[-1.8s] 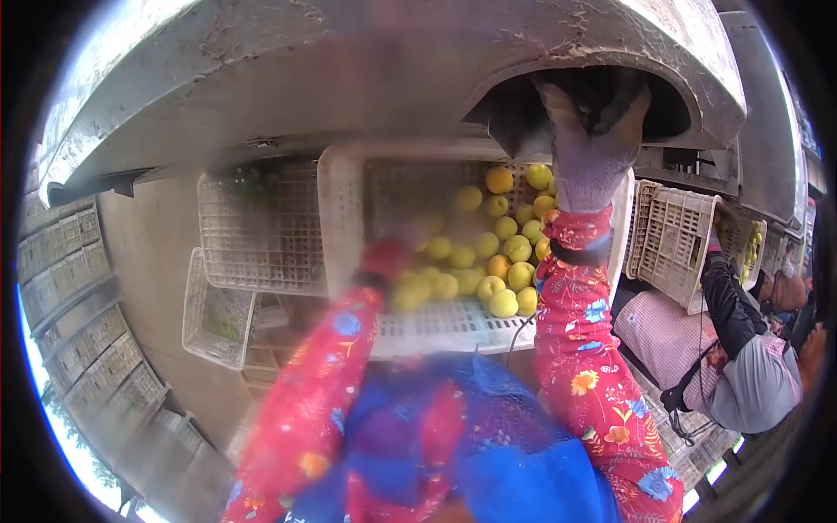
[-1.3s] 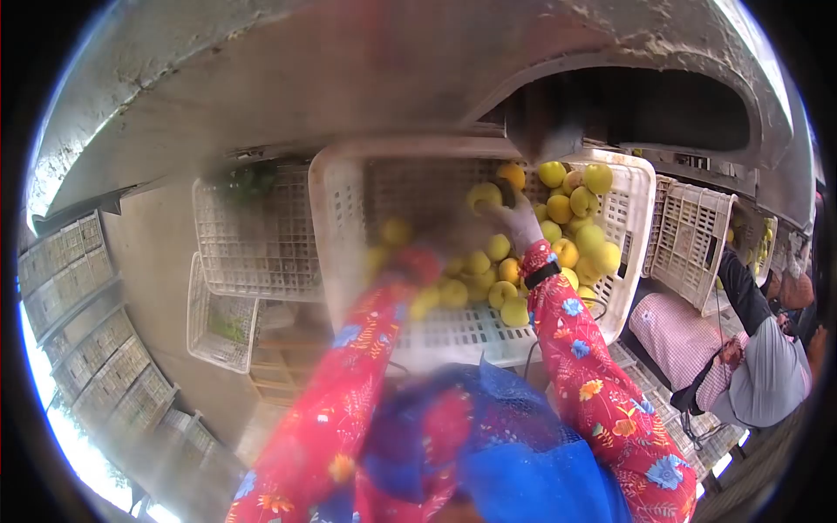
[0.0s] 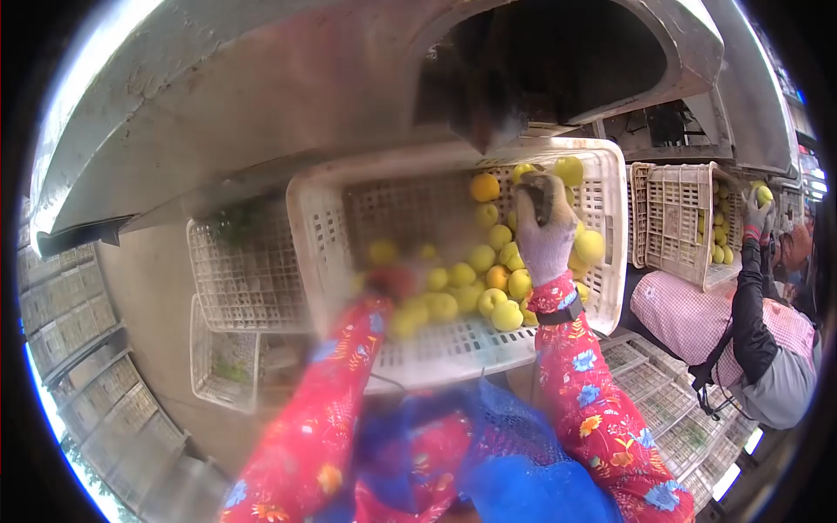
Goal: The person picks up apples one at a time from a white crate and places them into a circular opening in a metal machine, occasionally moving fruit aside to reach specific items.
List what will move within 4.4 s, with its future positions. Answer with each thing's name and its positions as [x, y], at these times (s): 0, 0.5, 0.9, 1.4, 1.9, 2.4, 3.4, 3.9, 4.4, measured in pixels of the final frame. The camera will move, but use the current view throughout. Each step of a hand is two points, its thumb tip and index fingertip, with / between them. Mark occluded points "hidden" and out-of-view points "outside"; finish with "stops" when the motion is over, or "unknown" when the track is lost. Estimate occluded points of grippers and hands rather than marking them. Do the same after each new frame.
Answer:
orange-yellow apple: [485, 187] [491, 202] [519, 216] hidden hidden hidden hidden hidden hidden
yellow apple: hidden [437, 211] [417, 208] [408, 197] [495, 123] hidden hidden hidden hidden
pale yellow apple: hidden [430, 265] [426, 293] [396, 303] [399, 271] [392, 273] [429, 179] hidden hidden
yellow-green apple: hidden hidden hidden [435, 257] [437, 222] [406, 186] hidden hidden hidden
left hand: [418, 278]/[416, 256] [405, 255]/[398, 231] [415, 262]/[421, 234] [365, 231]/[424, 230] [404, 250]/[412, 211] [417, 271]/[390, 183] [417, 179]/[429, 148] [408, 260]/[400, 243] [415, 264]/[412, 250]
right hand: [515, 191]/[530, 168] [476, 231]/[502, 176] [507, 261]/[555, 189] [488, 223]/[516, 131] [474, 155]/[534, 117] [482, 216]/[503, 120] [436, 233]/[480, 155] [506, 70]/[546, 49] [463, 258]/[461, 232]

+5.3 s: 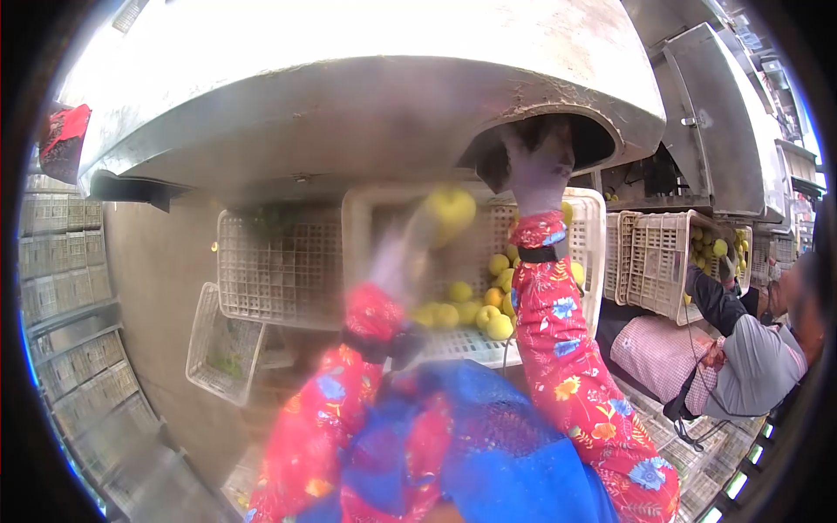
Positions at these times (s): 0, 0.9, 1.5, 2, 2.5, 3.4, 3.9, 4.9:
yellow-green apple: [449, 212] [452, 187] hidden hidden hidden hidden hidden hidden
pale yellow apple: hidden hidden hidden hidden [452, 260] [497, 231] hidden hidden
yellow apple: hidden hidden hidden hidden hidden [450, 264] [461, 216] hidden
left hand: [440, 231]/[436, 203] [456, 206]/[459, 188] [450, 308]/[444, 287] [443, 322]/[441, 298] [455, 285]/[446, 246] [476, 255]/[476, 213] [458, 234]/[462, 195] [439, 315]/[449, 288]
right hand: [503, 137]/[539, 116] [494, 209]/[516, 165] [525, 138]/[552, 121] [450, 289]/[450, 277] [484, 277]/[513, 224] [485, 273]/[520, 209] [506, 162]/[533, 134] [565, 230]/[572, 219]

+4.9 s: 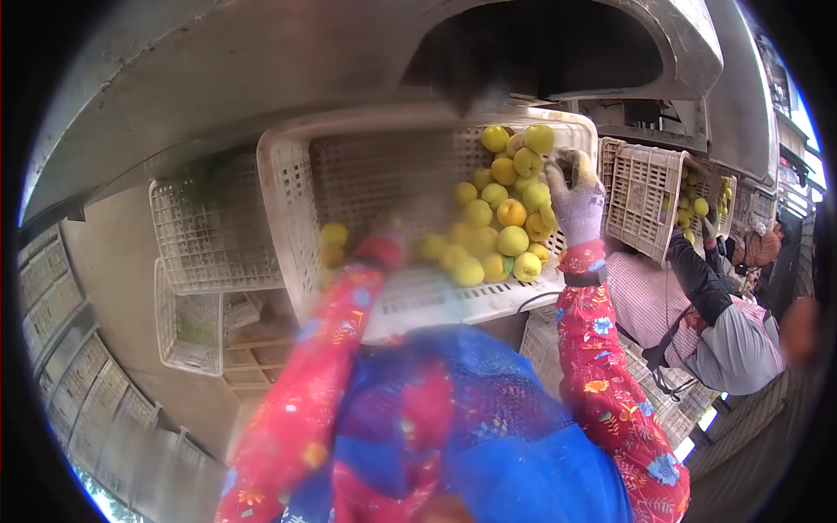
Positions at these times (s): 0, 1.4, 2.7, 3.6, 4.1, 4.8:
pale green apple: hidden hidden hidden [454, 236] [466, 287] hidden
orange-yellow apple: hidden hidden hidden [382, 225] [374, 279] [339, 254]
yellow apple: hidden hidden hidden [322, 230] [298, 276] [222, 258]
left hand: [398, 258]/[407, 225] [395, 213]/[392, 151] [381, 163]/[352, 142] [396, 249]/[359, 207] [386, 316]/[361, 248] [378, 307]/[290, 231]
right hand: [551, 165]/[560, 151] [493, 177]/[542, 129] [446, 159]/[457, 138] [454, 274]/[477, 206] [449, 337]/[508, 257] [380, 297]/[410, 240]

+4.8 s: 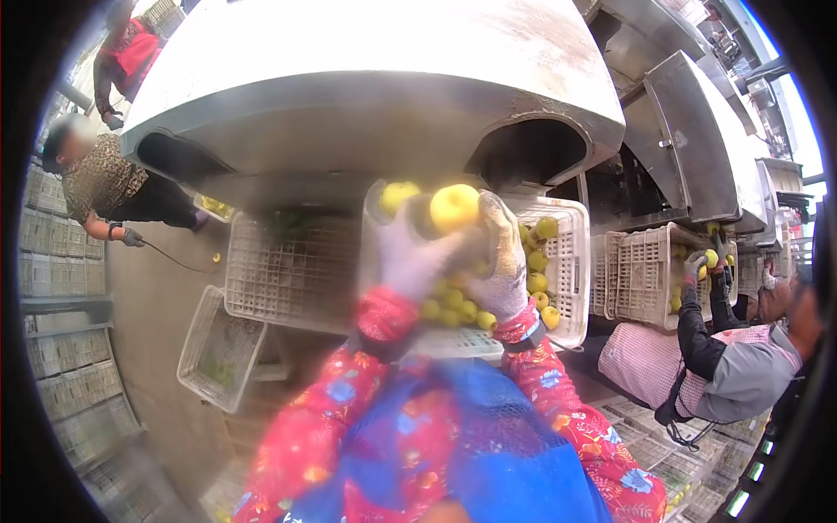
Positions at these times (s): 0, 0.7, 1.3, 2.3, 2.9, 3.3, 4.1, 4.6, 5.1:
yellow apple: [400, 200] [457, 186] [506, 144] hidden hidden hidden hidden hidden hidden
yellow-green apple: hidden hidden hidden [455, 243] [461, 208] [489, 206] hidden hidden hidden
yellow-green apple: hidden hidden hidden hidden hidden hidden hidden [462, 240] [452, 217]
yellow apple: hidden hidden hidden hidden hidden hidden hidden [449, 274] [438, 258]
left hand: [469, 232]/[434, 199] [458, 203]/[440, 173] [436, 243]/[432, 218] [447, 239]/[462, 234] [443, 218]/[443, 193] [465, 206]/[466, 192] [432, 301]/[430, 288] [459, 248]/[467, 244] [453, 231]/[449, 203]
right hand: [465, 244]/[485, 202] [500, 214]/[514, 174] [486, 153]/[530, 137] [484, 271]/[508, 231] [502, 192]/[531, 163] [478, 229]/[515, 193] [491, 262]/[493, 240] [496, 268]/[514, 234] [500, 167]/[521, 149]

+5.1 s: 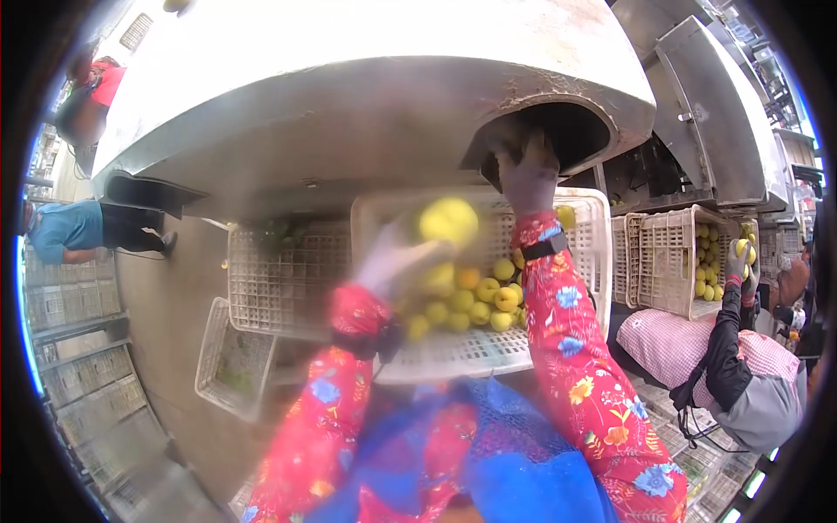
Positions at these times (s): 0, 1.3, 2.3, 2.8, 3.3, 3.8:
yellow-green apple: [449, 225] [505, 149] hidden hidden hidden hidden
yellow apple: [435, 277] [442, 231] hidden hidden hidden hidden
yellow-green apple: hidden hidden [492, 229] [495, 255] [501, 238] [510, 127]
left hand: [450, 245]/[446, 207] [441, 202]/[448, 187] [460, 275]/[454, 262] [447, 278]/[447, 276] [474, 243]/[467, 219] [439, 219]/[448, 201]
right hand: [507, 154]/[531, 130] [501, 165]/[531, 135] [517, 169]/[538, 148] [497, 266]/[491, 247] [515, 273]/[521, 227] [497, 141]/[532, 121]

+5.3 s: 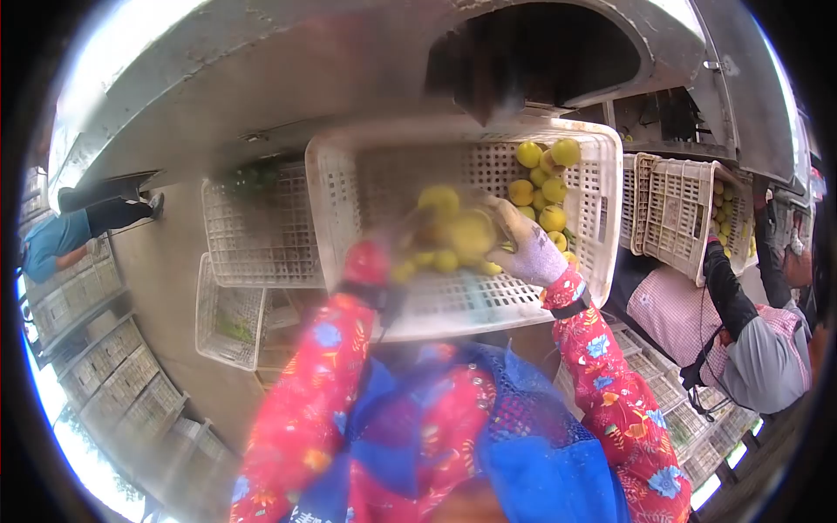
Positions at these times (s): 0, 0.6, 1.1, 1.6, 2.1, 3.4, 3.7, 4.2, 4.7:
yellow apple: [471, 235] [496, 136] hidden hidden hidden hidden hidden hidden hidden
pale yellow apple: [438, 205] [385, 202] [404, 155] hidden hidden hidden hidden hidden hidden
orange-yellow apple: hidden hidden [396, 203] [391, 149] [477, 112] hidden hidden hidden hidden
golden yellow apple: hidden hidden hidden hidden hidden [511, 159] [495, 52] hidden hidden
yellow apple: hidden hidden hidden hidden hidden hidden [424, 202] [474, 148] hidden
yellow apple: hidden hidden hidden hidden hidden hidden [383, 180] [400, 139] [417, 143]
left hand: [429, 225]/[434, 208] [389, 227]/[381, 179] [367, 153]/[419, 152] [365, 146]/[410, 137] [428, 144]/[438, 125] [424, 244]/[424, 217] [379, 216]/[400, 201] [425, 153]/[444, 140] [416, 171]/[387, 108]
right hand: [490, 252]/[479, 201] [476, 174]/[539, 115] [437, 202]/[456, 90] [484, 53]/[536, 27] [441, 150]/[521, 93] [493, 187]/[541, 146] [472, 59]/[536, 42] [460, 188]/[510, 119] [497, 121]/[538, 60]

